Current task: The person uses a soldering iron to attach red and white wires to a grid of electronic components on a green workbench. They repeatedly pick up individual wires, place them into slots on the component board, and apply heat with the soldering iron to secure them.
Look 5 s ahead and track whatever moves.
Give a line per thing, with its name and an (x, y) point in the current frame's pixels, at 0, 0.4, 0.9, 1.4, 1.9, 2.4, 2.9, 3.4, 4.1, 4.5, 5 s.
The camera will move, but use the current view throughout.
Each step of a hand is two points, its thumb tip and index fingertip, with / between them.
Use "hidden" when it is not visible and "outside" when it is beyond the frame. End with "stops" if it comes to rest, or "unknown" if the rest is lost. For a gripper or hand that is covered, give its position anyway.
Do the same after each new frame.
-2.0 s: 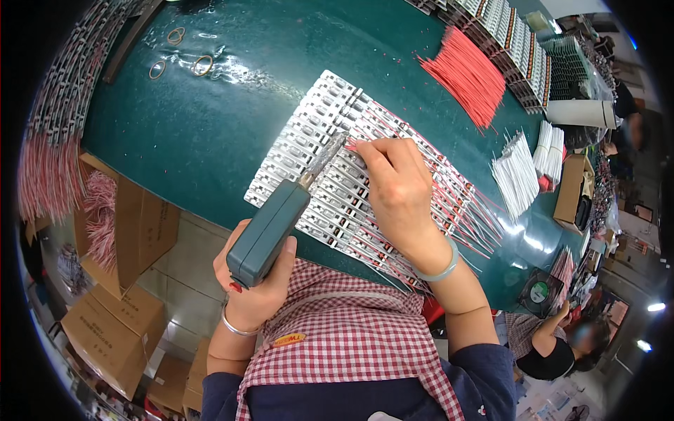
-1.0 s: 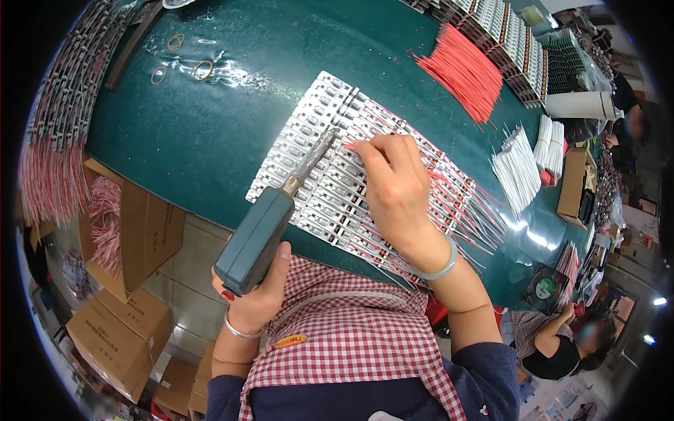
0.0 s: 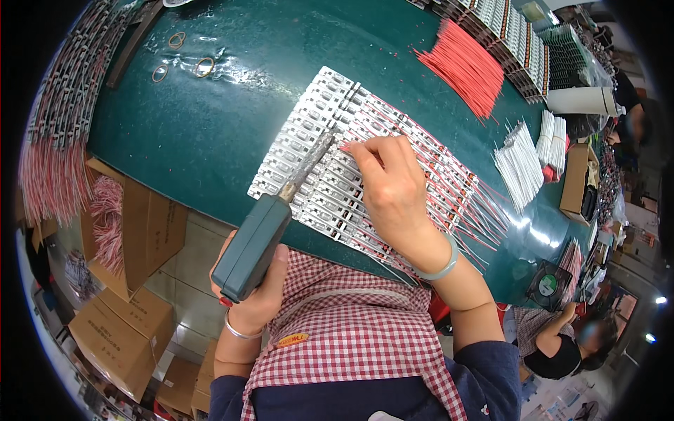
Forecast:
dark green soldering gun: (262, 229) (263, 232) (273, 232) (264, 239) (262, 243) (269, 239) (255, 247) (263, 249) (256, 256) (255, 258) (264, 255)
few red wires: (349, 148) (344, 155) (342, 155) (341, 155) (342, 163) (338, 163) (339, 162) (335, 171) (334, 171) (330, 180) (328, 177)
left hand: (279, 251)/(268, 234) (278, 253)/(268, 237) (283, 254)/(272, 240) (279, 255)/(271, 244) (277, 261)/(267, 246) (280, 258)/(270, 249) (271, 263)/(260, 249) (274, 267)/(264, 255) (272, 273)/(262, 262) (269, 275)/(259, 262) (274, 273)/(265, 264)
right hand: (361, 162)/(358, 146) (359, 174)/(355, 153) (357, 171)/(350, 154) (355, 174)/(349, 155) (356, 182)/(347, 163) (353, 182)/(347, 164) (352, 180)/(345, 163) (350, 193)/(342, 171) (347, 192)/(342, 173) (345, 201)/(337, 182) (344, 196)/(337, 178)

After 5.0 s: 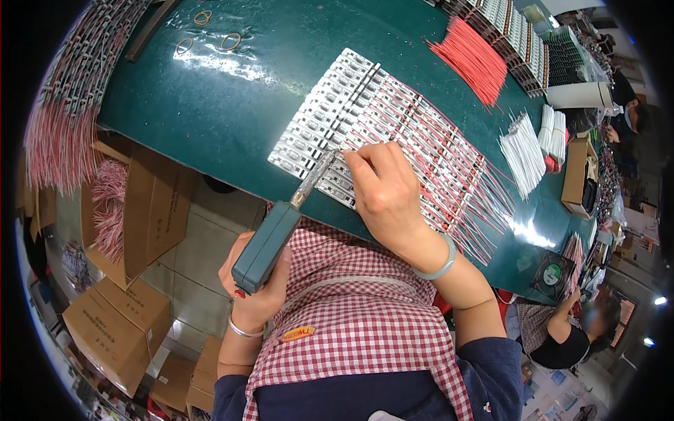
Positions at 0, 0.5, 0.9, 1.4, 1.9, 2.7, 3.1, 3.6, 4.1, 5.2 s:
dark green soldering gun: (275, 233) (251, 239) (237, 229) (236, 224) (237, 226) (257, 239) (273, 236) (272, 235) (266, 241) (270, 241)
small bunch of red wires: hidden hidden hidden (462, 59) (455, 82) (348, 169) stops
left hand: (284, 251)/(276, 241) (272, 255)/(259, 238) (255, 244)/(239, 226) (255, 240)/(242, 224) (260, 246)/(242, 225) (277, 259)/(264, 244) (284, 255)/(274, 244) (282, 253)/(273, 242) (278, 258)/(269, 245) (280, 258)/(272, 244)
right hand: (358, 173)/(353, 155) (359, 174)/(353, 155) (453, 72)/(454, 63) (458, 59)/(457, 56) (441, 85)/(438, 82) (358, 179)/(350, 166) stops

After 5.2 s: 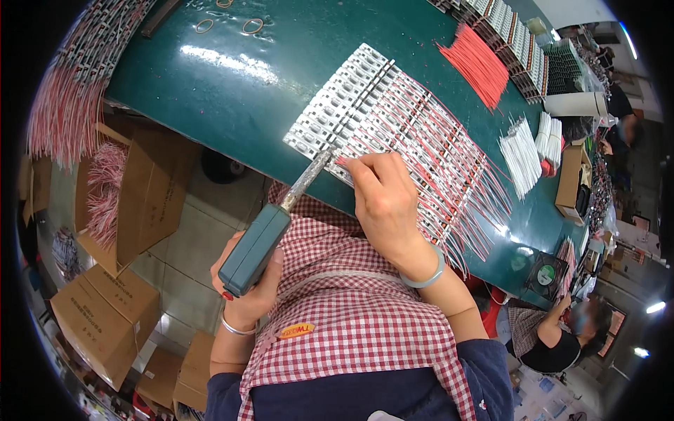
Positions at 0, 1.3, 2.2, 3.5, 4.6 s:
dark green soldering gun: (264, 236) (245, 245) (202, 240) (135, 284) (119, 169)
small bunch of red wires: (345, 162) (340, 168) (458, 67) hidden hidden
left hand: (275, 255)/(267, 240) (265, 258)/(252, 242) (232, 250)/(213, 232) (153, 276)/(143, 276) (145, 177)/(136, 165)
right hand: (357, 175)/(351, 161) (352, 183)/(346, 164) (448, 73)/(452, 66) unknown

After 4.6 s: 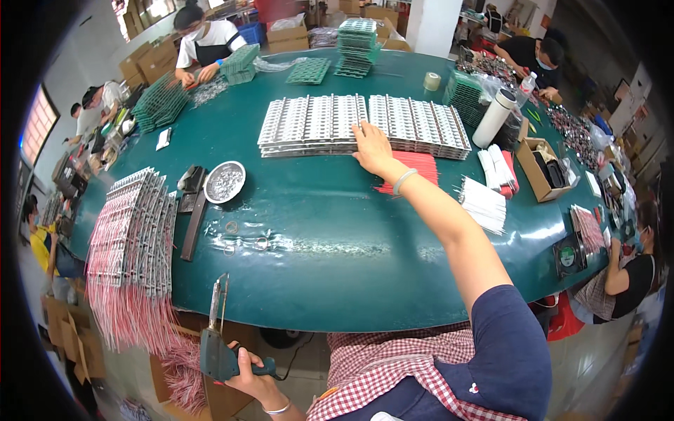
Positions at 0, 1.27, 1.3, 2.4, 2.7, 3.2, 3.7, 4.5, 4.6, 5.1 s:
dark green soldering gun: (217, 347) (231, 339) (230, 339) (246, 323) (238, 323) (243, 318) (243, 327) (303, 309) (312, 305) (360, 308)
white component board: (418, 121) (420, 176) (420, 189) (342, 276) stops
bunch of red wires: hidden hidden hidden hidden hidden (411, 186) (433, 171) (458, 221) (454, 234) (439, 248)
left hand: (240, 349)/(228, 343) (255, 338)/(248, 330) (253, 339)/(246, 331) (264, 325)/(261, 315) (257, 325)/(250, 314) (267, 319)/(250, 311) (267, 328)/(243, 319) (331, 333)/(305, 305) (343, 330)/(319, 302) (381, 325)/(372, 307)
right hand: (356, 153)/(354, 126) (420, 192)/(411, 178) (416, 211)/(404, 197) (390, 311)/(398, 279) (422, 223)/(422, 201) (403, 195)/(400, 190) (418, 182)/(415, 181) (439, 233)/(429, 228) (438, 236)/(429, 232) (425, 251)/(418, 242)

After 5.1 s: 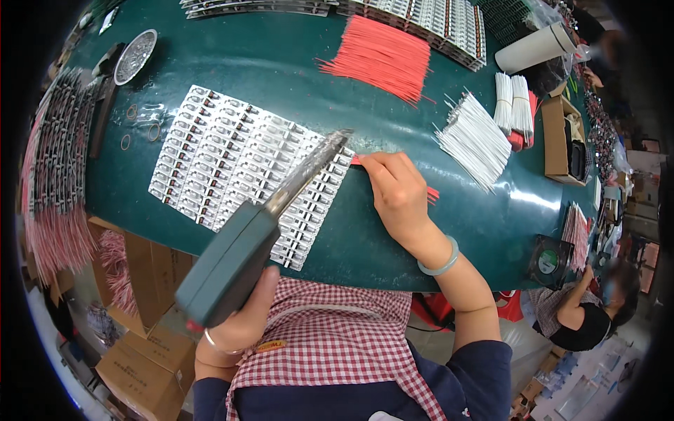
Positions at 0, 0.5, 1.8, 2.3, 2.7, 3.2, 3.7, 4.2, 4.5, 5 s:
dark green soldering gun: (240, 246) (290, 218) (277, 229) (286, 228) (275, 232) (271, 239) (285, 238) (266, 247) (280, 237) (254, 245)
bunch of red wires: (395, 177) (396, 179) (395, 184) (393, 184) (393, 184) (389, 195) stops
left hand: (267, 277)/(256, 250) (299, 245)/(294, 230) (291, 253)/(283, 241) (295, 253)/(290, 240) (290, 257)/(283, 242) (286, 263)/(279, 249) (290, 262)/(285, 250) (281, 270)/(274, 255) (289, 261)/(282, 250) (279, 268)/(264, 250)
right hand: (374, 173)/(366, 157) (373, 179)/(367, 159) (371, 185)/(367, 167) (365, 186)/(363, 168) (366, 184)/(362, 169) (364, 197)/(360, 178) (363, 189)/(359, 176) stops

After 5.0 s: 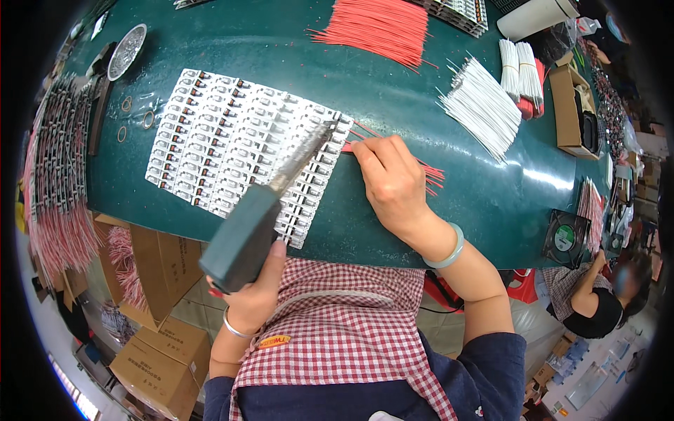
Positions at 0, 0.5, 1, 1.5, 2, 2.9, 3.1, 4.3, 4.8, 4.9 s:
dark green soldering gun: (252, 223) (217, 221) (276, 231) (282, 233) (280, 233) (276, 239) (279, 240) (269, 247) (263, 251) (263, 250)
bunch of red wires: (394, 161) (394, 165) (388, 170) (389, 169) (389, 168) (385, 176) (385, 175) hidden (384, 183) (381, 185)
left hand: (278, 247)/(262, 227) (237, 255)/(236, 216) (292, 256)/(283, 242) (294, 259)/(287, 246) (294, 259)/(287, 247) (291, 264)/(283, 249) (292, 264)/(286, 250) (286, 267)/(279, 254) stops
right hand: (365, 159)/(360, 146) (367, 168)/(363, 151) (361, 173)/(357, 155) (361, 173)/(357, 156) (363, 172)/(355, 155) (359, 175)/(352, 163) (360, 177)/(351, 164) unknown

